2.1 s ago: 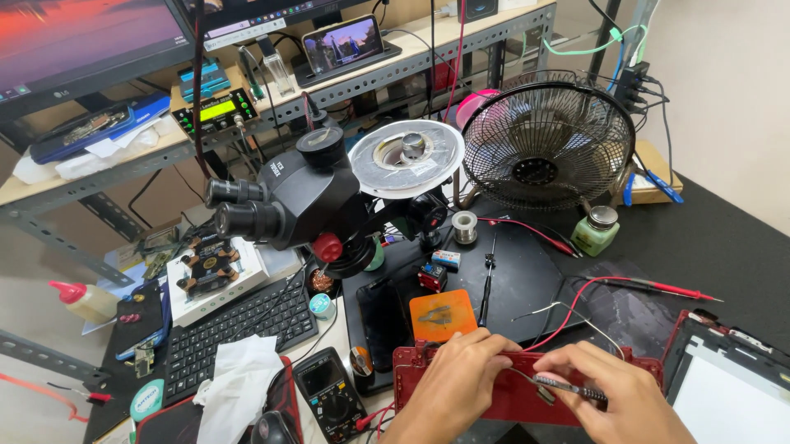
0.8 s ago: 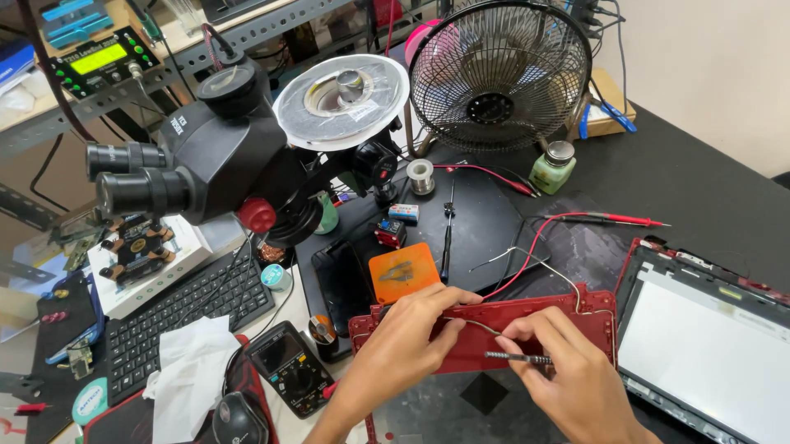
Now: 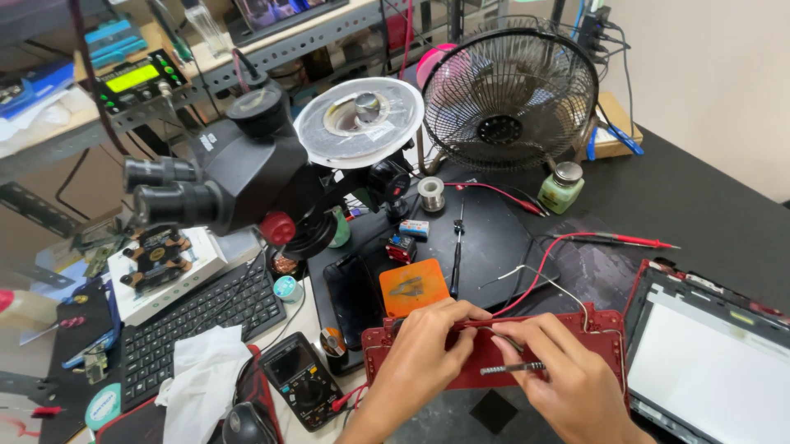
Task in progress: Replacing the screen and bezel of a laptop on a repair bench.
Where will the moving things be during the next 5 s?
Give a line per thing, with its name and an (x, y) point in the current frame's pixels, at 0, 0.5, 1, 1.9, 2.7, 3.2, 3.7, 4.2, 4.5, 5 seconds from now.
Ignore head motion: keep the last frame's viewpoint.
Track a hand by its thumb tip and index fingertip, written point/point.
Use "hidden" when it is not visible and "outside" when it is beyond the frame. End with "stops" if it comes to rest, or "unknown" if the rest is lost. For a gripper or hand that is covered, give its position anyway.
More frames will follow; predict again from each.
red laptop lid cover: (496, 405) (493, 393) (493, 403) (492, 407) (486, 381) (484, 378) (485, 380) (492, 359) (482, 324) (478, 311)
precision screwdriver: (512, 368) (497, 366) (510, 375) (534, 349) (536, 345) (531, 349) (536, 353) (620, 267) (600, 283) hidden
display cable with connector: (484, 328) (478, 325) (477, 327) (488, 329) (489, 333) (487, 337) (488, 326) (453, 291) (428, 265) (421, 257)
left hand: (473, 331)/(483, 316) (473, 332)/(481, 321) (472, 331)/(482, 320) (471, 336)/(482, 318) (483, 340)/(476, 332) (476, 342)/(468, 335) (467, 327)/(471, 319) (435, 297)/(446, 294) (412, 277)/(423, 272) (413, 271)/(424, 267)
right hand: (501, 350)/(501, 328) (516, 359)/(494, 322) (538, 361)/(495, 323) (513, 348)/(524, 325) (513, 341)/(522, 322) (516, 348)/(519, 321) (510, 354)/(513, 321) (623, 269)/(595, 270) (600, 273)/(589, 268) (569, 296)/(577, 275)

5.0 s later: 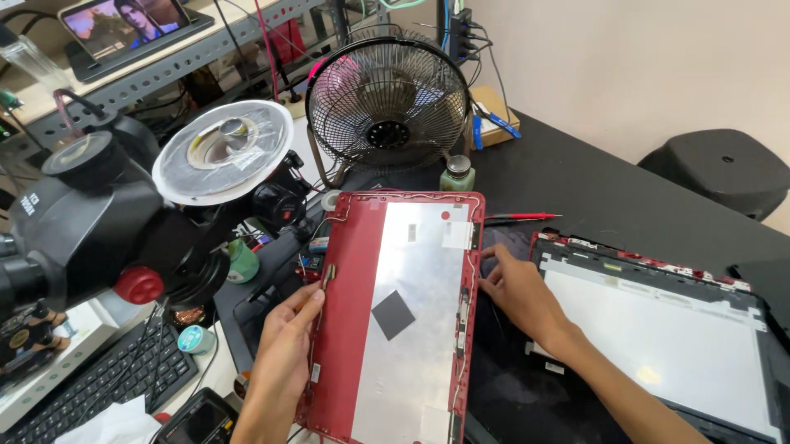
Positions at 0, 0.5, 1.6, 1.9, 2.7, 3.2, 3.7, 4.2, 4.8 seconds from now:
red laptop lid cover: (395, 316) (430, 322) (425, 329) (426, 331) (439, 338) (470, 346) (467, 346) (457, 347) (480, 361)
laptop LCD panel: (654, 339) (640, 335) (605, 310) (603, 303) (631, 263) (639, 265) (645, 256) (546, 303) (428, 348)
display cable with connector: (328, 274) (361, 283) (354, 299) (356, 301) (370, 304) (401, 312) (401, 313) (422, 315) (422, 315)
left hand: (321, 291)/(334, 283) (349, 300)/(360, 293) (347, 321)/(359, 308) (348, 322)/(359, 311) (361, 326)/(370, 315) (393, 332)/(403, 323) (395, 331)/(407, 323) (427, 340)/(409, 313) (396, 322)/(404, 323)
right hand: (479, 281)/(484, 259) (549, 303)/(564, 249) (585, 245)/(590, 251) (584, 239)/(587, 249) (623, 201)/(614, 219) (626, 201)/(617, 220) (631, 201)/(618, 222) (565, 216)/(544, 225) (482, 238)/(458, 239)

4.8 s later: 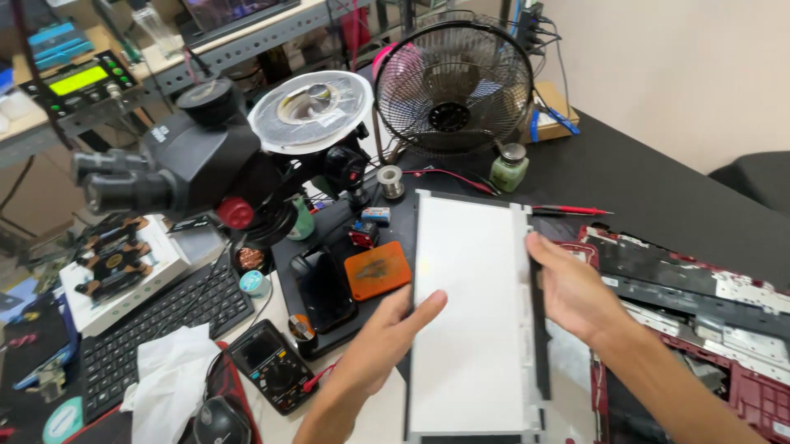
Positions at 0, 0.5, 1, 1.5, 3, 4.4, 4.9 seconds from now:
laptop LCD panel: (475, 318) (364, 304) (388, 311) (385, 310) (386, 339) (396, 331) (395, 334)
left hand: (443, 298)/(447, 304) (348, 282)/(353, 274) (372, 292)/(379, 278) (370, 297)/(376, 288) (361, 328)/(367, 324) (374, 319)/(375, 314) (373, 325)/(372, 315)
right hand: (532, 234)/(507, 233) (498, 308)/(487, 304) (469, 316)/(466, 304) (461, 341)/(453, 318) (460, 312)/(457, 317) stops

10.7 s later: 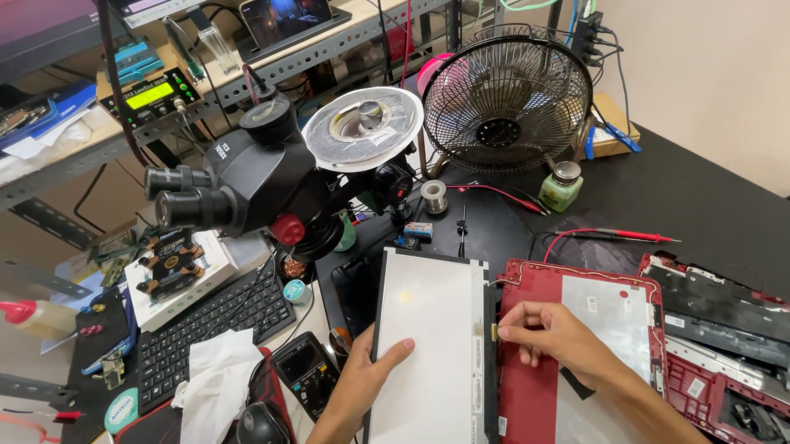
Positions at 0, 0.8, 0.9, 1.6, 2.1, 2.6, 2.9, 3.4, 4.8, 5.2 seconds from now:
laptop LCD panel: (432, 353) (430, 358) (431, 359) (432, 362) (432, 362) (435, 364) (436, 365) (436, 352) (521, 330) (593, 372)
left hand: (411, 340)/(409, 329) (410, 339)/(405, 328) (410, 340)/(405, 329) (413, 343)/(408, 331) (412, 344)/(409, 332) (414, 346)/(411, 335) (413, 346)/(412, 335) (414, 342)/(412, 327) (523, 360)/(511, 322) (611, 424)/(602, 380)
right hand: (503, 332)/(501, 335) (504, 333)/(503, 337) (504, 333)/(502, 337) (505, 334)/(501, 333) (502, 335)/(500, 335) (502, 335)/(500, 337) (503, 335)/(500, 336) (502, 334)/(499, 337) (552, 336)/(527, 322) (646, 373)/(610, 350)

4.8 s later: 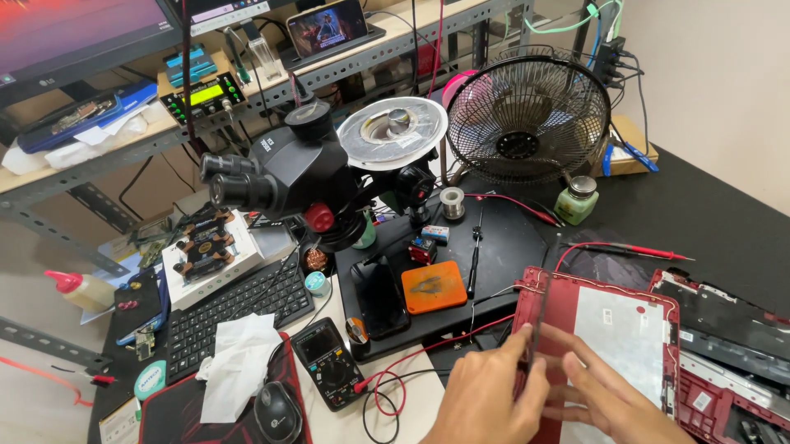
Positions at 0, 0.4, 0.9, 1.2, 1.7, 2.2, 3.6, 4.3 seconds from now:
red laptop lid cover: (599, 352) (599, 352) (605, 365) (601, 363) (599, 369) (604, 373) (646, 324) (615, 319)
laptop LCD panel: (535, 339) (605, 388) (599, 390) (592, 389) (590, 390) (592, 392) (589, 361) (594, 341)
left hand: (536, 366)/(526, 329) (622, 439)/(614, 395) (515, 342)/(513, 331) (515, 347)/(512, 326) (512, 351)/(510, 327) (513, 348)/(510, 331) (517, 334)/(518, 318) (514, 338)/(519, 319)
right hand: (566, 348)/(540, 334) (660, 393)/(624, 369) (656, 394)/(641, 365) (653, 396)/(657, 359) (657, 405)/(671, 357) (677, 417)/(690, 372) (669, 360)/(647, 331) (672, 369)/(661, 336)

